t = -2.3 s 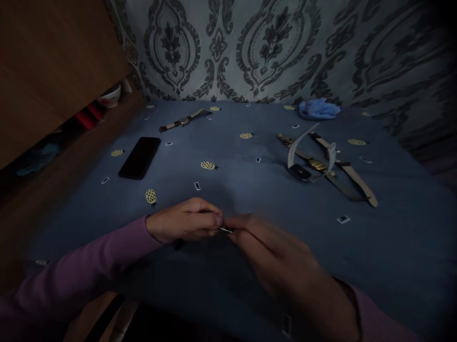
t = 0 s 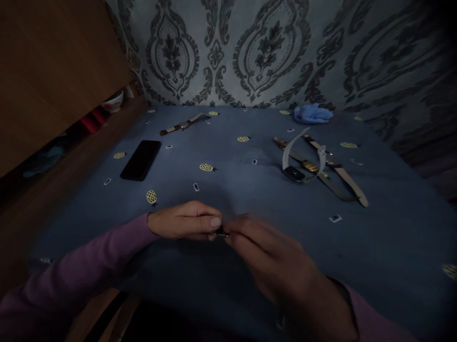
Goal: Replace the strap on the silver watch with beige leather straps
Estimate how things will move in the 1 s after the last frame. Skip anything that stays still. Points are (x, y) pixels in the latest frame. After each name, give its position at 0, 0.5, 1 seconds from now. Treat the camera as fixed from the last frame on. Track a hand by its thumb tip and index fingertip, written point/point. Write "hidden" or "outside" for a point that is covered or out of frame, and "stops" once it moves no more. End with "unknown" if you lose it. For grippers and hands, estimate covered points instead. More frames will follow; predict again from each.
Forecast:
right hand: (233, 238)/(229, 258) (234, 237)/(225, 253) (234, 237)/(223, 247)

